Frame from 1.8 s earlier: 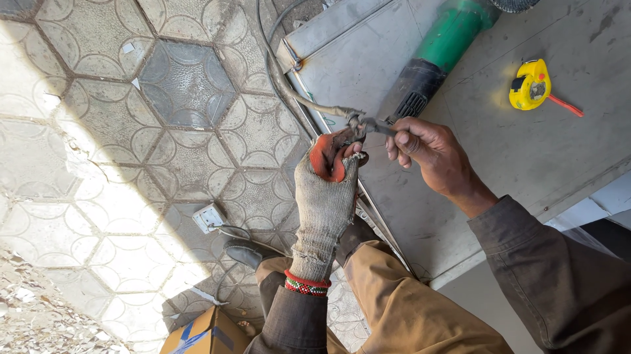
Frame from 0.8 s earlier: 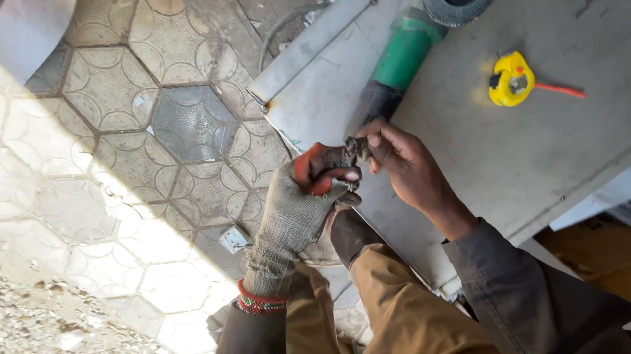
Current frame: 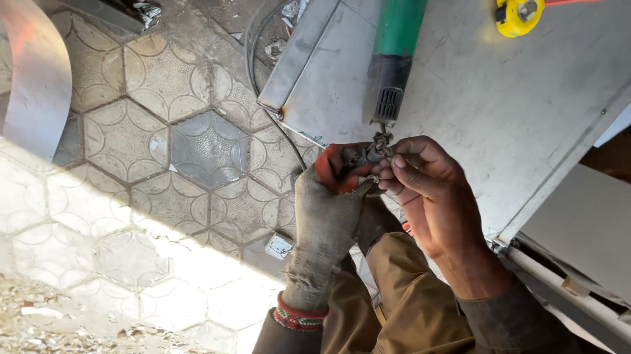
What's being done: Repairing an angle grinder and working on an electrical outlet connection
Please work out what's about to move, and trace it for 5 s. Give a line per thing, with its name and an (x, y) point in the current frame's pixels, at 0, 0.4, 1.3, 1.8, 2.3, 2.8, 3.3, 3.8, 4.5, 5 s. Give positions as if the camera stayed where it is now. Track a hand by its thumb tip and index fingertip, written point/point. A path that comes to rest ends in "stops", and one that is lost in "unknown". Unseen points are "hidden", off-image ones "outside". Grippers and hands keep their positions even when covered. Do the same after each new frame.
power cord with worn plug end: (378, 148) (364, 157) (369, 166) (366, 174) (359, 188) (362, 192) (361, 193) (369, 183) (396, 184) (392, 186)
left hand: (360, 183)/(363, 153) (355, 189)/(354, 157) (367, 188)/(361, 161) (340, 200)/(347, 166) (329, 198)/(333, 171) (349, 213)/(345, 174) (343, 202)/(337, 171) (358, 183)/(348, 182) (389, 200)/(376, 152) (390, 155)/(399, 155)
right hand: (397, 165)/(396, 154) (392, 166)/(382, 159) (379, 172)/(379, 170) (404, 162)/(392, 160) (376, 178)/(370, 174) (367, 169)/(373, 178) (363, 171)/(366, 186) (357, 152)/(356, 156) (401, 188)/(396, 190) (407, 197)/(402, 191)

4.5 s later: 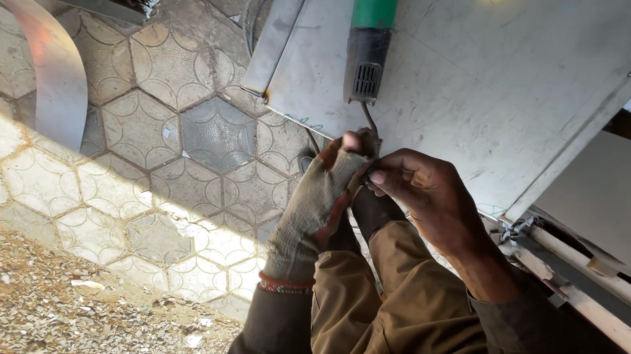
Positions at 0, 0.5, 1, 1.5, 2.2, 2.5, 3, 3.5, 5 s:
power cord with worn plug end: (367, 173) (369, 173) (369, 183) (364, 175) (368, 182) (358, 178) (355, 177) (357, 164) (333, 161)
left hand: (354, 192)/(348, 136) (365, 139)/(375, 139) (350, 134)/(357, 140) (353, 139)/(367, 141) (351, 144)/(365, 136) (352, 131)/(361, 132) (347, 129)/(362, 130) (346, 125)/(358, 120) (302, 174)/(309, 151)
right hand: (370, 177)/(368, 179) (387, 184)/(382, 177) (388, 177)/(379, 181) (380, 168)/(363, 203) (397, 166)/(366, 205) (367, 180)/(364, 199) (368, 172)/(368, 199) (378, 154)/(371, 191) (347, 172)/(341, 188)

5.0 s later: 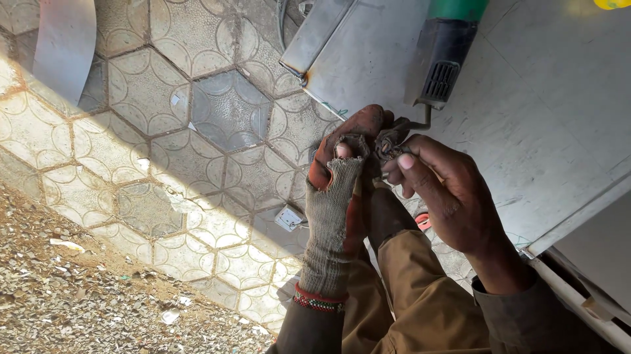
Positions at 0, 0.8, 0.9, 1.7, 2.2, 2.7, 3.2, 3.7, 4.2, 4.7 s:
power cord with worn plug end: (388, 146) (393, 160) (392, 160) (400, 148) (404, 154) (408, 161) (420, 153) (451, 140) (438, 136) (469, 119)
left hand: (355, 155)/(359, 132) (367, 154)/(387, 115) (353, 168)/(377, 134) (381, 139)/(395, 110) (419, 191)/(405, 136) (411, 192)/(408, 137) (409, 178)/(401, 136) (432, 186)/(431, 135) (418, 178)/(416, 137) (439, 178)/(455, 120)
right hand: (405, 160)/(390, 177) (383, 183)/(389, 180) (390, 185)/(396, 181) (418, 149)/(404, 181) (432, 157)/(406, 169) (409, 193)/(404, 183) (449, 162)/(438, 155) (475, 139)/(472, 135) (440, 158)/(448, 130) (464, 147)/(466, 135)

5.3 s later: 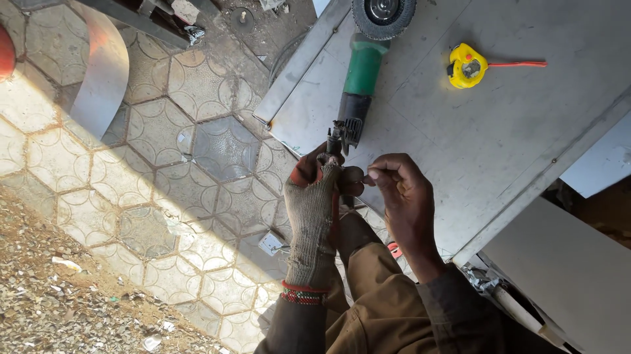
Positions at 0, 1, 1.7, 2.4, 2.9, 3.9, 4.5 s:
power cord with worn plug end: (336, 138) (353, 138) (360, 160) (367, 152) (366, 151) (359, 169) (355, 163)
left hand: (334, 162)/(334, 147) (341, 161)/(338, 151) (340, 188)/(341, 164) (368, 170)/(350, 172) (361, 175)/(364, 160) (347, 181)/(347, 157) (337, 167)/(349, 158)
right hand: (372, 169)/(369, 172) (348, 156)/(350, 155) (362, 108)/(364, 116) (371, 162)/(369, 165) (364, 152)/(361, 148) (378, 162)/(366, 156) (357, 157)/(352, 152)

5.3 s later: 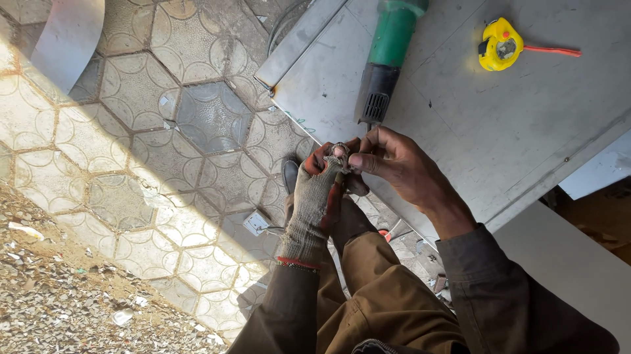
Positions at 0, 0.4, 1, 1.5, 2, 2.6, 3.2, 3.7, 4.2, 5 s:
power cord with worn plug end: (352, 157) (355, 157) (349, 159) (360, 152) (353, 168) (351, 165) (351, 169) (348, 173) (338, 171) (349, 180)
left hand: (354, 172)/(353, 159) (344, 152)/(349, 145) (337, 138)/(342, 142) (329, 155)/(344, 127) (372, 171)/(347, 139) (309, 162)/(324, 152) (348, 178)/(342, 173) (339, 178)/(340, 191) (325, 170)/(338, 194) (335, 208)/(343, 198)
right hand: (347, 159)/(353, 155) (350, 170)/(357, 153) (358, 171)/(358, 163) (373, 158)/(372, 154) (357, 174)/(359, 167) (362, 172)/(363, 169) (357, 185)/(362, 177) (349, 182)/(367, 209) (350, 182)/(360, 206) (362, 179)/(365, 194)

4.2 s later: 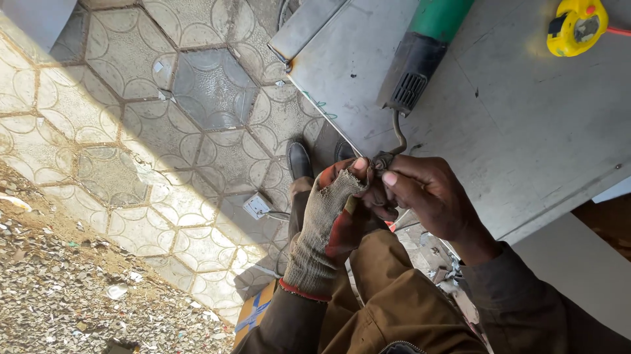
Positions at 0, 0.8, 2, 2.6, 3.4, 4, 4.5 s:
power cord with worn plug end: (381, 163) (390, 173) (399, 156) (397, 155) (406, 122) (380, 86) (235, 140)
green and black angle grinder: (430, 31) (430, 31) (430, 31) (430, 31) (430, 31) (430, 31) outside
left hand: (371, 163)/(382, 192) (375, 206)/(381, 194) (386, 171)/(389, 141) (377, 179)/(380, 142) (389, 151)/(398, 149) (355, 138)/(356, 114) (234, 186)/(226, 159)
right hand: (391, 176)/(397, 203) (405, 174)/(404, 190) (420, 149)/(424, 171) (407, 176)/(406, 169) (420, 147)/(428, 131) (448, 104)/(441, 96) (446, 102)/(464, 62)

